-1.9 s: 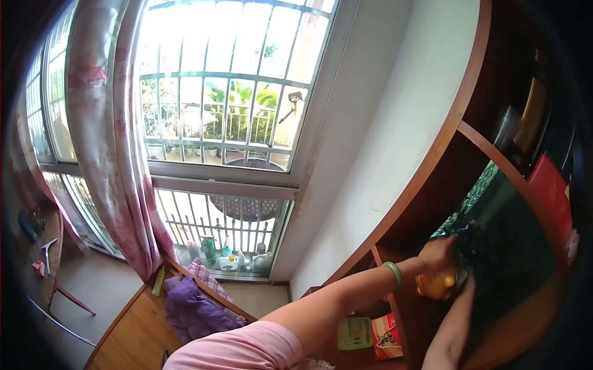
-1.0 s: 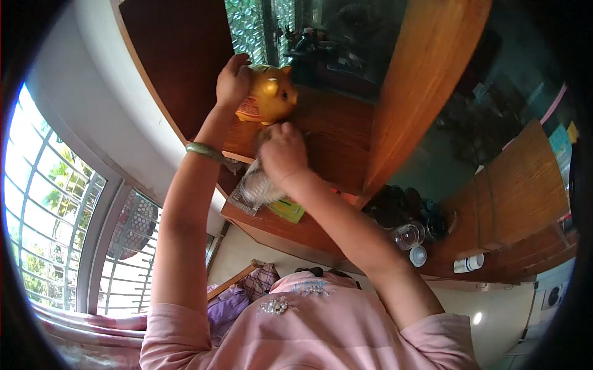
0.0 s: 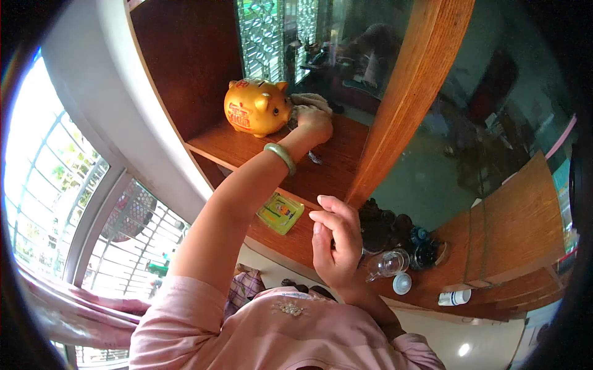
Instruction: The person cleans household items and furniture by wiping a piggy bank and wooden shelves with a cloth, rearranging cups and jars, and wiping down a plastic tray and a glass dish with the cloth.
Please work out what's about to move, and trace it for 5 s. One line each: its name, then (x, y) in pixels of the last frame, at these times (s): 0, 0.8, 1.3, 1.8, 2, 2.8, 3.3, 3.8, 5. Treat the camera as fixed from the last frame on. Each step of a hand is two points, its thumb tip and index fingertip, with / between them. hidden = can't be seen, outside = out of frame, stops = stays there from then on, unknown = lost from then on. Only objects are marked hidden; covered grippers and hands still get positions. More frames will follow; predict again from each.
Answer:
golden piggy bank: (258, 107) (258, 107) (258, 107) (257, 114) (251, 108) (246, 103) (242, 105) (240, 104) (259, 108)
grey-white cleaning cloth: (309, 105) (216, 125) (266, 77) (253, 81) (276, 82) (233, 141) (259, 78) (228, 124) (259, 83)
left hand: (325, 127)/(314, 121) (202, 101)/(200, 94) (261, 80)/(264, 76) (243, 106)/(249, 99) (265, 82)/(272, 77) (229, 154)/(234, 138) (254, 76)/(260, 67) (230, 136)/(228, 125) (254, 101)/(262, 83)
right hand: (320, 227)/(319, 213) (312, 224)/(307, 214) (277, 156)/(276, 143) (261, 110)/(272, 93) (260, 108)/(271, 95) (262, 107)/(270, 94) (260, 107)/(269, 94) (260, 108)/(267, 95) (288, 114)/(296, 92)

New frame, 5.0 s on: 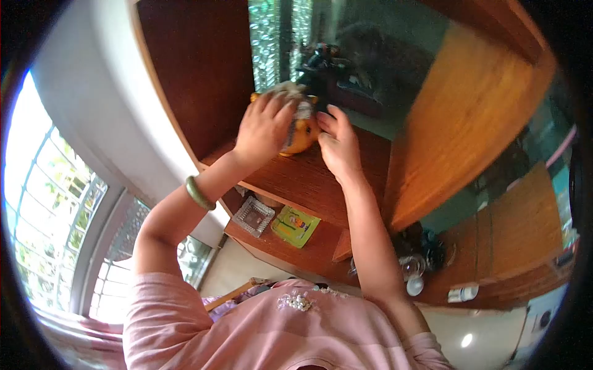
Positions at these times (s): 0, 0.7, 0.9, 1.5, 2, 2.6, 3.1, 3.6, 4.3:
golden piggy bank: (296, 129) (303, 126) (303, 126) (303, 126) (303, 126) (283, 123) (311, 143) (317, 157) (327, 167)
grey-white cleaning cloth: (293, 100) (309, 130) (319, 128) (315, 119) (275, 164) (239, 123) (264, 168) (266, 164) (317, 132)
left hand: (286, 120)/(296, 100) (310, 164)/(320, 152) (324, 119)/(317, 104) (320, 150)/(321, 144) (275, 184)/(290, 171) (250, 98)/(262, 100) (284, 166)/(290, 119) (267, 152)/(256, 144) (322, 145)/(323, 128)
right hand: (321, 133)/(328, 109) (323, 177)/(330, 159) (323, 181)/(333, 161) (331, 175)/(336, 164) (338, 179)/(340, 173) (320, 194)/(326, 178) (321, 194)/(347, 159) (332, 170)/(346, 143) (334, 154)/(347, 132)

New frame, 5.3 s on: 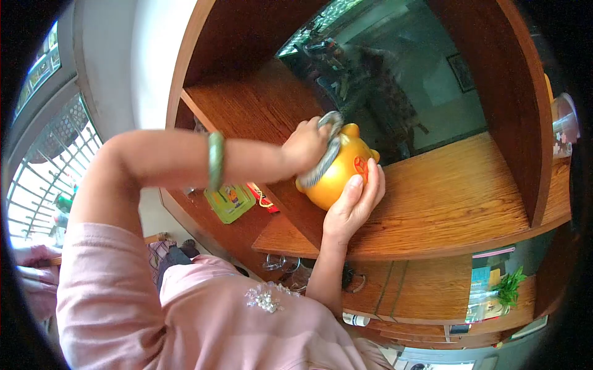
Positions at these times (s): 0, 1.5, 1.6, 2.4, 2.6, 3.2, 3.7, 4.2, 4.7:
golden piggy bank: (339, 170) (361, 177) (361, 178) (386, 192) (383, 189) (379, 181) (379, 176) (381, 176) (376, 183)
grey-white cleaning cloth: (323, 150) (255, 92) (275, 88) (304, 166) (343, 186) stops
left hand: (328, 131)/(327, 128) (248, 93)/(261, 83) (267, 87)/(279, 81) (304, 175)/(308, 123) (333, 198)/(348, 139) (345, 198)/(357, 142) (351, 192)/(359, 138) (355, 185)/(369, 144) (325, 161)/(338, 135)
right hand: (357, 178)/(374, 163) (352, 184)/(378, 167) (352, 182)/(378, 167) (350, 190)/(389, 184) (340, 205)/(387, 199) (348, 227)/(373, 213) (335, 244)/(351, 232) (326, 260)/(342, 249) (300, 302)/(301, 301)

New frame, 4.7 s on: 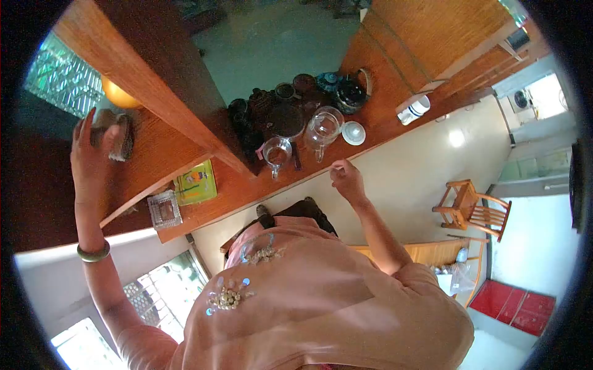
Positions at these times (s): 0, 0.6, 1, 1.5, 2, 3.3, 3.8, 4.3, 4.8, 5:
grey-white cleaning cloth: (116, 135) (116, 135) (116, 135) (116, 135) (116, 135) (67, 193) (82, 225) (337, 182) (382, 178) (366, 172)
tall clear glass pitcher: (323, 128) (323, 128) (345, 137) (237, 270) (37, 177) (53, 136) stops
left hand: (114, 129)/(96, 109) (282, 207)/(272, 195) (322, 204)/(309, 192) (285, 350)/outside (211, 304)/(192, 315) (175, 270)/(161, 270) (181, 270)/(169, 268) (263, 203)/(256, 198) (270, 171)/(266, 171) (287, 170)/(272, 172)
right hand: (326, 169)/(329, 166) (316, 151)/(314, 158) (350, 157)/(352, 165) (298, 256)/(311, 255) (49, 194)/(64, 194) (88, 190)/(87, 170) (114, 214)/(102, 204) (344, 183)/(342, 175) (390, 174)/(387, 168) (374, 169)/(372, 163)

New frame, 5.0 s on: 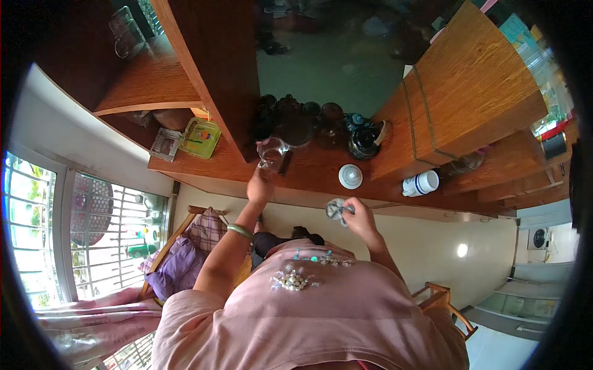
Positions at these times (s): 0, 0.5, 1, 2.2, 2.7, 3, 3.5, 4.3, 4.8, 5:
grey-white cleaning cloth: (337, 211) (337, 222) (327, 217) (302, 206) (291, 198) (297, 201) (318, 189) (310, 165) stops
glass teapot with dark lid and side handle: (295, 130) (294, 130) (303, 118) (141, 47) (152, 37) (155, 34) hidden hidden (152, 34) (152, 34)
white cup lid with knob: (350, 176) (350, 176) (350, 176) (350, 176) (350, 176) (350, 176) (350, 176) (348, 175) (288, 151) (268, 146)
left hand: (274, 171)/(262, 167) (290, 159)/(294, 165) (286, 158)/(290, 167) (108, 83)/(116, 92) (119, 62)/(125, 69) (120, 56)/(127, 58) (106, 76)/(109, 66) (210, 169)/(213, 166) (262, 169)/(260, 166) (263, 167)/(261, 163)
right hand: (345, 212)/(347, 206) (346, 222)/(347, 217) (336, 215)/(336, 210) (307, 204)/(307, 198) (296, 196)/(297, 192) (302, 198)/(304, 194) (320, 186)/(326, 183) (350, 176)/(356, 175) (293, 150)/(299, 147) (270, 145)/(275, 139)

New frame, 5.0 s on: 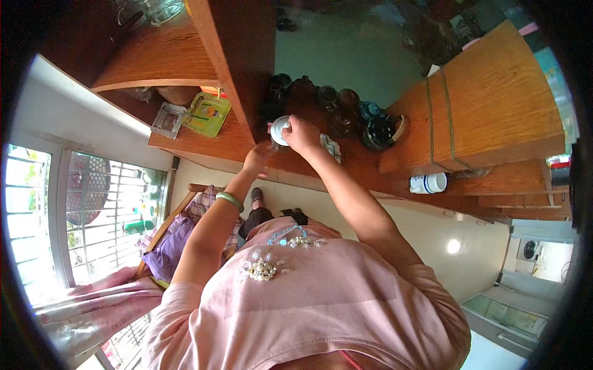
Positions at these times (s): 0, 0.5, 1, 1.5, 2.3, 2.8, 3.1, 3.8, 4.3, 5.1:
tall clear glass pitcher: (128, 9) (128, 9) (128, 9) (128, 9) (128, 9) (128, 9) (128, 9) outside outside (115, 1)
small clear glass mug: (279, 141) (278, 143) (275, 140) (274, 151) (147, 32) (176, 10) (179, 7) (176, 10) (176, 10) (180, 2)
white cup lid with knob: (282, 130) (280, 133) (277, 130) (268, 141) (138, 10) outside outside outside outside outside
left hand: (273, 151)/(271, 145) (273, 149)/(273, 147) (276, 138)/(278, 147) (254, 147)/(261, 162) (123, 17)/(140, 32) outside/(169, 7) outside/(171, 5) (121, 34)/(117, 28) (118, 28)/(111, 22) outside/(155, 0)
right hand: (285, 129)/(291, 123) (282, 133)/(287, 127) (281, 135)/(282, 125) (309, 141)/(306, 128) (301, 167)/(298, 157) (298, 161)/(296, 153) (287, 156)/(286, 149) (272, 160)/(270, 153) (261, 160)/(259, 154) (255, 161)/(254, 153)

